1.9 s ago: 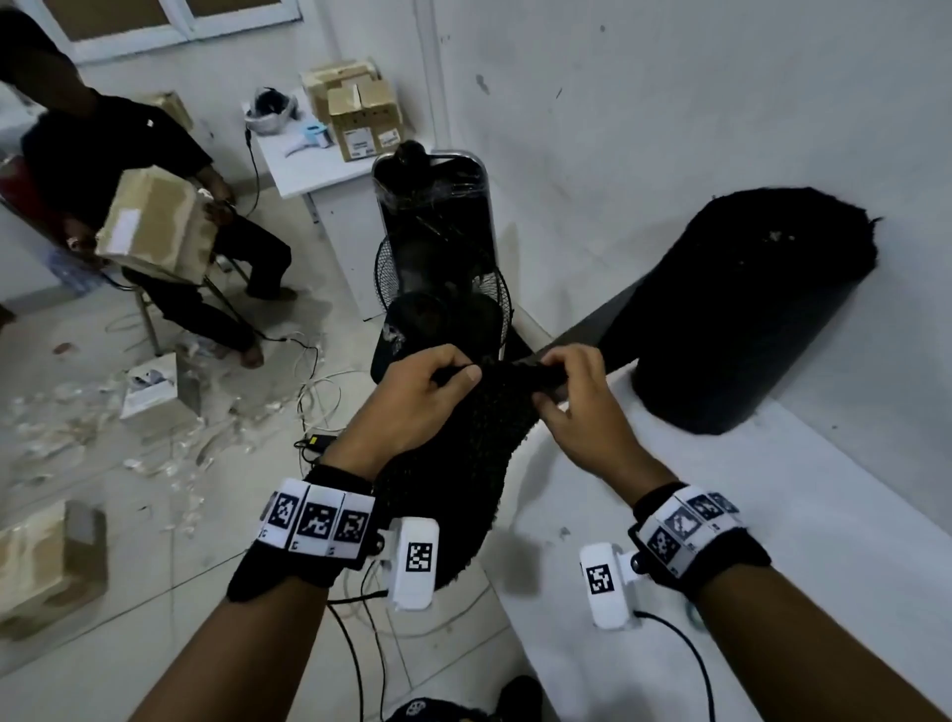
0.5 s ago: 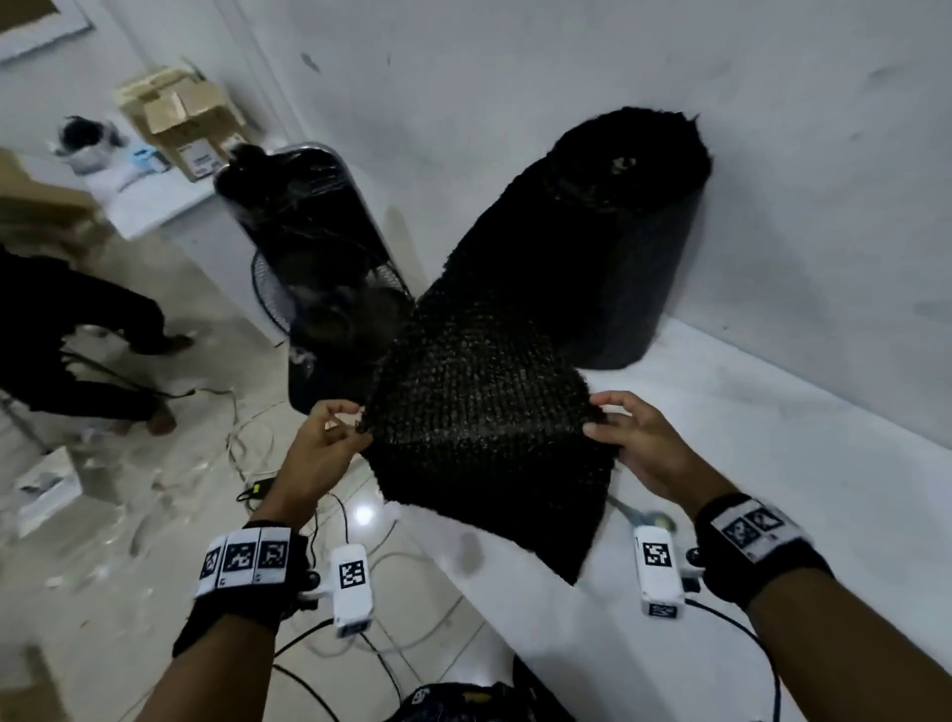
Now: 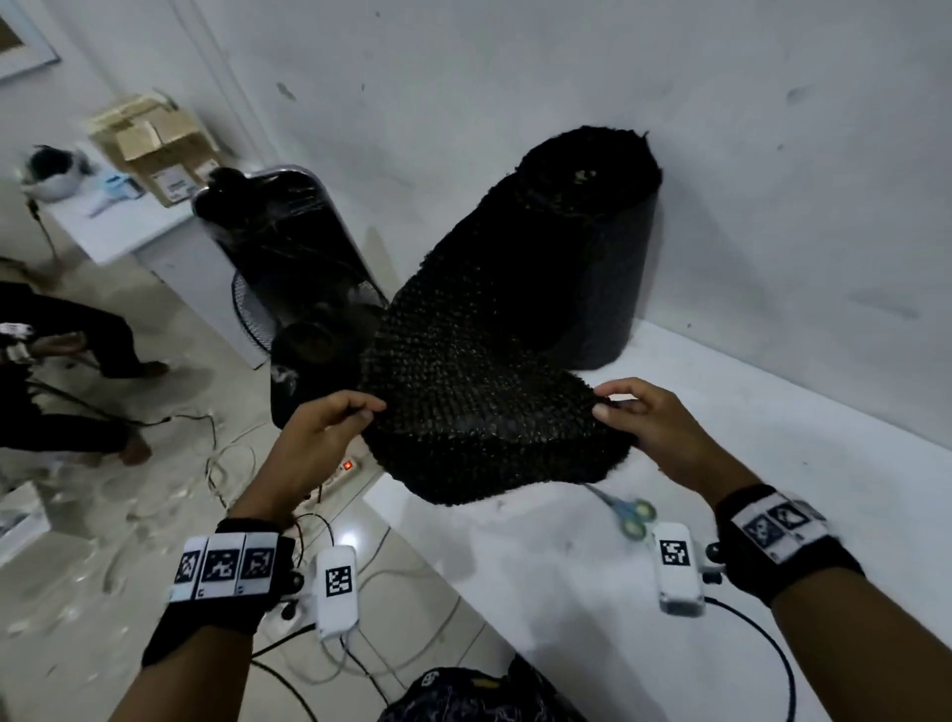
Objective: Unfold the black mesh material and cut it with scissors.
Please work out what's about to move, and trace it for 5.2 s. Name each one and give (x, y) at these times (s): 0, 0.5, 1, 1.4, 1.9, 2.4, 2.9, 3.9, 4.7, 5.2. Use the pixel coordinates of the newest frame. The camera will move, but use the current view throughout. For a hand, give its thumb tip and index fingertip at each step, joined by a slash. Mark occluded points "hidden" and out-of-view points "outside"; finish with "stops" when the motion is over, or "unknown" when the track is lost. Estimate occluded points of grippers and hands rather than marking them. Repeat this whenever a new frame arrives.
black mesh roll with loose end: (498, 305) (490, 306) (478, 304) (479, 304) (472, 298) (495, 287) (488, 290) (474, 290) (483, 288) (484, 284)
blue-handled scissors: (623, 509) (623, 509) (623, 509) (623, 509) (623, 509) (623, 509) (623, 509) (598, 520) (562, 497) (555, 475)
left hand: (366, 413)/(386, 408) (356, 460)/(356, 454) (334, 444)/(336, 432) (387, 407)/(385, 352) (467, 421)/(463, 406) (389, 389)/(411, 330) (490, 421)/(497, 415) (450, 435)/(449, 421) (449, 431)/(445, 418) (446, 428)/(442, 417)
right hand: (596, 417)/(594, 398) (587, 421)/(576, 413) (590, 456)/(579, 421) (565, 400)/(568, 402) (527, 431)/(520, 408) (540, 409)/(534, 406) (557, 444)/(551, 435) (612, 548)/(594, 525) (573, 524)/(550, 515) (565, 501)/(545, 497)

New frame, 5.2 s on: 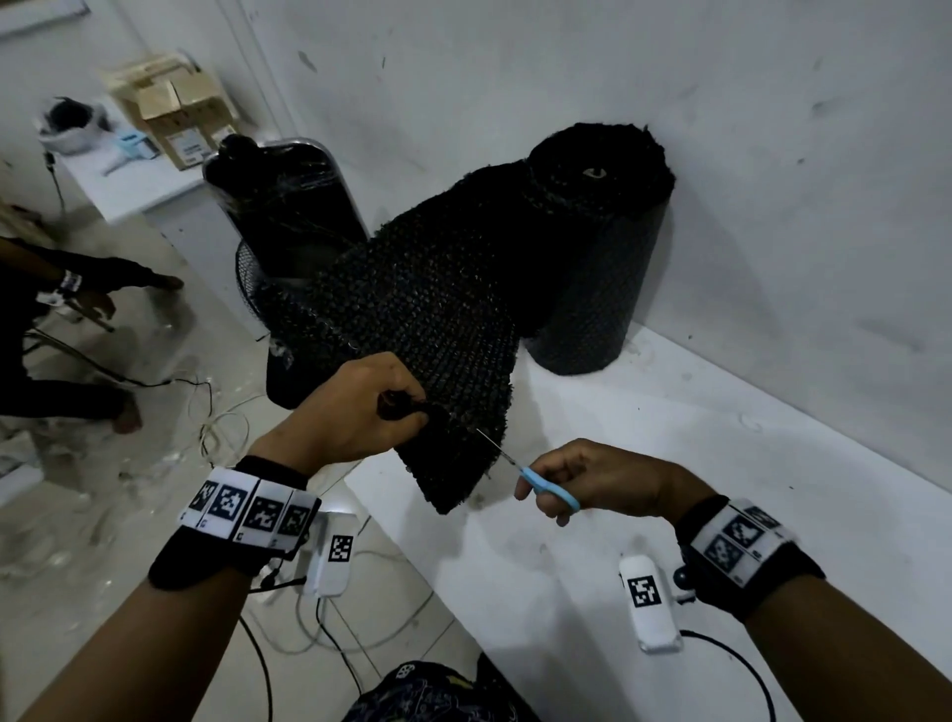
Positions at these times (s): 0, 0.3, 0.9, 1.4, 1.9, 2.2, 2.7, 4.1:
blue-handled scissors: (531, 476) (535, 472) (529, 465) (526, 459) (524, 452) (521, 445) (518, 436) (528, 429)
left hand: (424, 418)/(422, 407) (435, 427)/(440, 393) (442, 430)/(444, 411) (451, 432)/(454, 414) (451, 429)/(456, 412) (453, 426)/(457, 407) (462, 428)/(466, 408) (471, 421)/(470, 388)
right hand: (538, 503)/(517, 497) (540, 498)/(518, 494) (531, 492)/(515, 486) (535, 485)/(514, 479) (531, 474)/(512, 473) (532, 471)/(512, 465) (526, 461)/(506, 458) (536, 457)/(517, 451)

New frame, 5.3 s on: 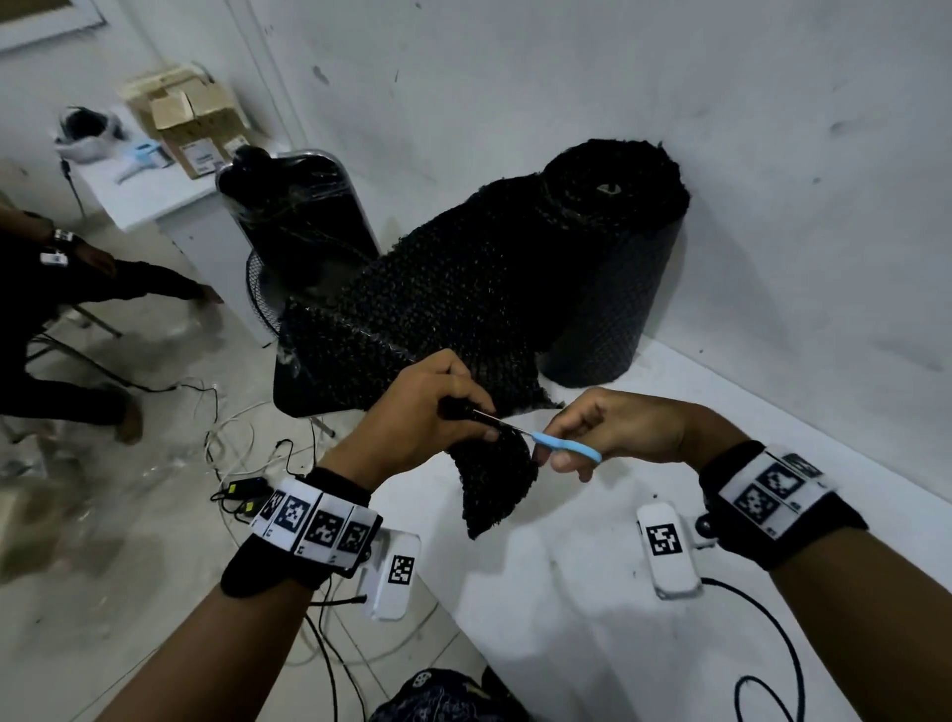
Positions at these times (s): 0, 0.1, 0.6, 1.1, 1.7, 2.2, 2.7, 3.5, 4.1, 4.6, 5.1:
black mesh roll with loose end: (497, 283) (496, 282) (495, 281) (497, 280) (499, 281) (502, 286) (507, 286) (518, 286) (528, 286) stops
black mesh piece: (491, 476) (493, 472) (510, 468) (505, 469) (510, 479) (518, 469) (512, 472) (505, 468) (517, 476) (519, 474) (523, 484)
left hand: (493, 436)/(495, 409) (491, 435)/(491, 406) (502, 433)/(502, 405) (510, 433)/(509, 408) (500, 430)/(499, 414) (510, 431)/(505, 400) (506, 422)/(499, 407) (501, 418)/(497, 406) (501, 424)/(496, 410) (514, 433)/(512, 408) (495, 430)/(493, 418)

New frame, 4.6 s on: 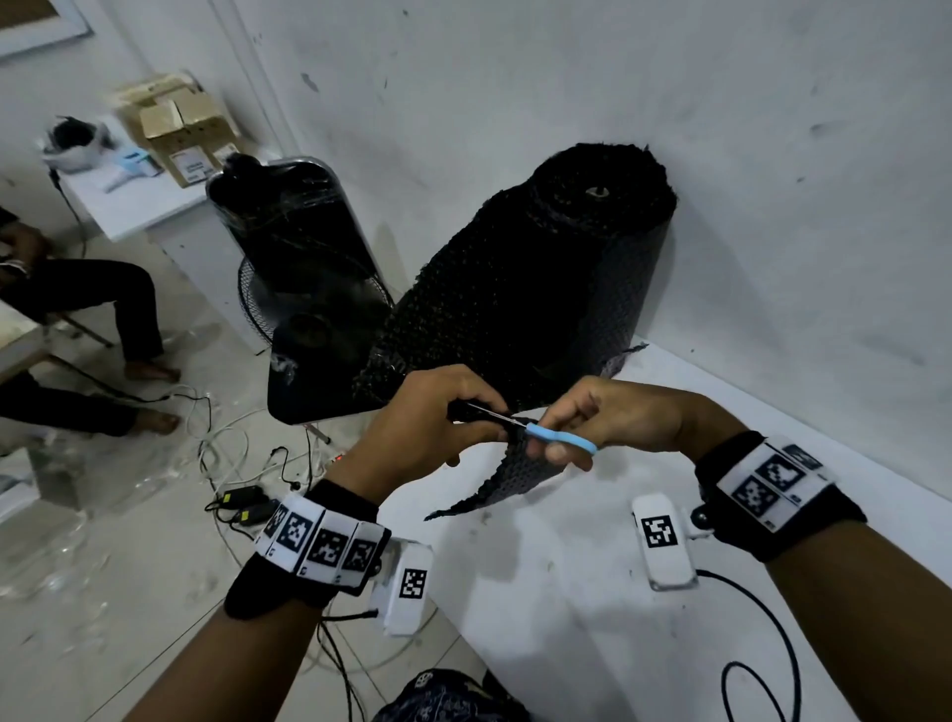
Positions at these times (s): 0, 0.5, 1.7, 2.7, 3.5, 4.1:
black mesh roll with loose end: (524, 290) (524, 287) (530, 284) (539, 282) (547, 277) (564, 280)
blue-handled scissors: (534, 429) (534, 437) (545, 435) (543, 435) (540, 413) (581, 474)
black mesh piece: (513, 476) (517, 486) (512, 503) (516, 510) (502, 485) (493, 532)
left hand: (507, 436)/(505, 410) (488, 434)/(486, 421) (507, 431)/(505, 417) (514, 438)/(512, 421) (510, 412)/(474, 340) (529, 487)/(529, 480)
right hand: (548, 453)/(529, 451) (550, 461)/(530, 460) (557, 459)/(536, 459) (559, 462)/(536, 459) (550, 432)/(522, 438) (566, 487)/(580, 470)

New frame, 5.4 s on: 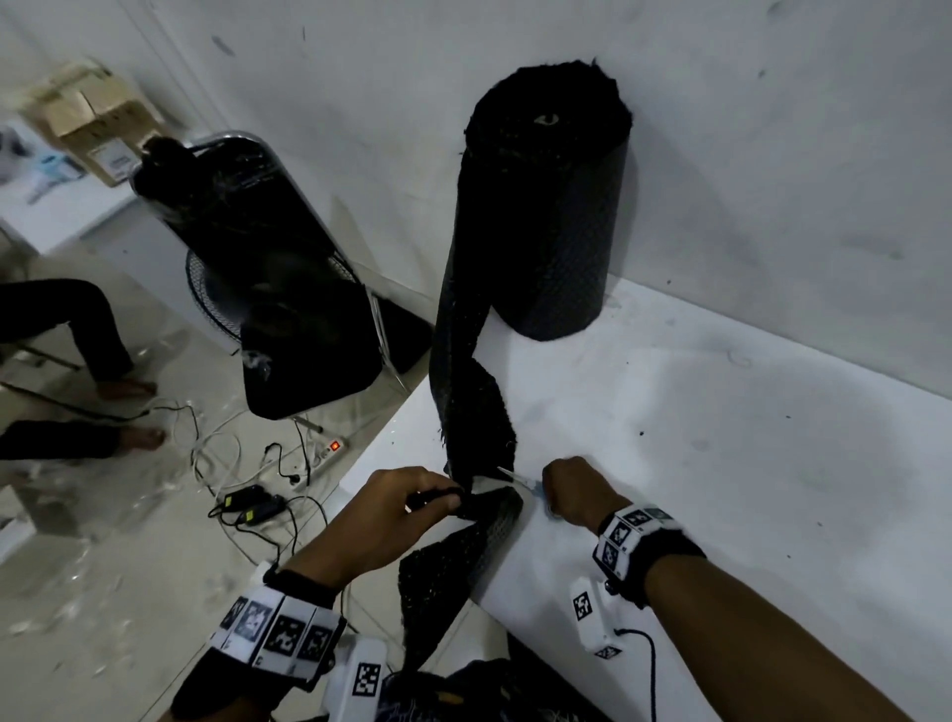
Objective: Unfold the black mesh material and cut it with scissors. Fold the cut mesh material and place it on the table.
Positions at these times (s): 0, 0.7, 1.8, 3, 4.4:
blue-handled scissors: (531, 487) hidden (568, 500) stops
black mesh piece: (449, 566) (608, 530) outside outside outside
left hand: (454, 500)/(467, 497) (671, 459)/(677, 454) (881, 572)/(864, 477) (840, 518)/(837, 527) (898, 596)/(946, 516)
right hand: (551, 493)/(564, 499) (649, 520)/(659, 462) outside outside outside

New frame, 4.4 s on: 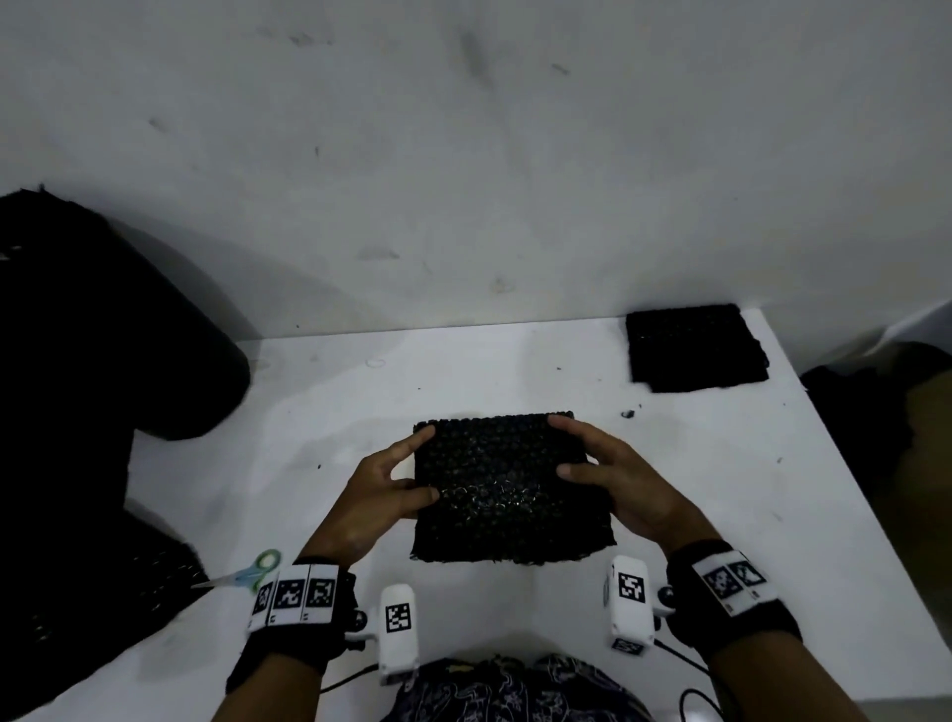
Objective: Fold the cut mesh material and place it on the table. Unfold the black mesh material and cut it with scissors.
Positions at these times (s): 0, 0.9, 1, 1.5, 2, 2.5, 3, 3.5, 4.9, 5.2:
black mesh roll with loose end: (74, 395) (74, 395) (74, 395) (74, 395) (74, 395) (74, 395) (74, 395) (74, 395) (74, 395) (49, 403)
black mesh piece: (509, 488) (699, 350) (693, 353) (693, 357) (679, 354) stops
left hand: (435, 497)/(436, 428) (670, 348)/(649, 303) (667, 351)/(644, 308) (701, 347)/(688, 316) (694, 368)/(681, 327) (675, 327)/(647, 312) (691, 336)/(647, 319) (671, 343)/(651, 315) (380, 454)/(374, 430) (112, 582)/(88, 567)
right hand: (560, 476)/(549, 423) (741, 339)/(738, 300) (735, 339)/(731, 302) (720, 352)/(717, 314) (687, 338)/(679, 324) (700, 333)/(720, 312) (701, 338)/(725, 311) (701, 333)/(717, 319) (450, 439)/(442, 432) (261, 522)/(253, 517)

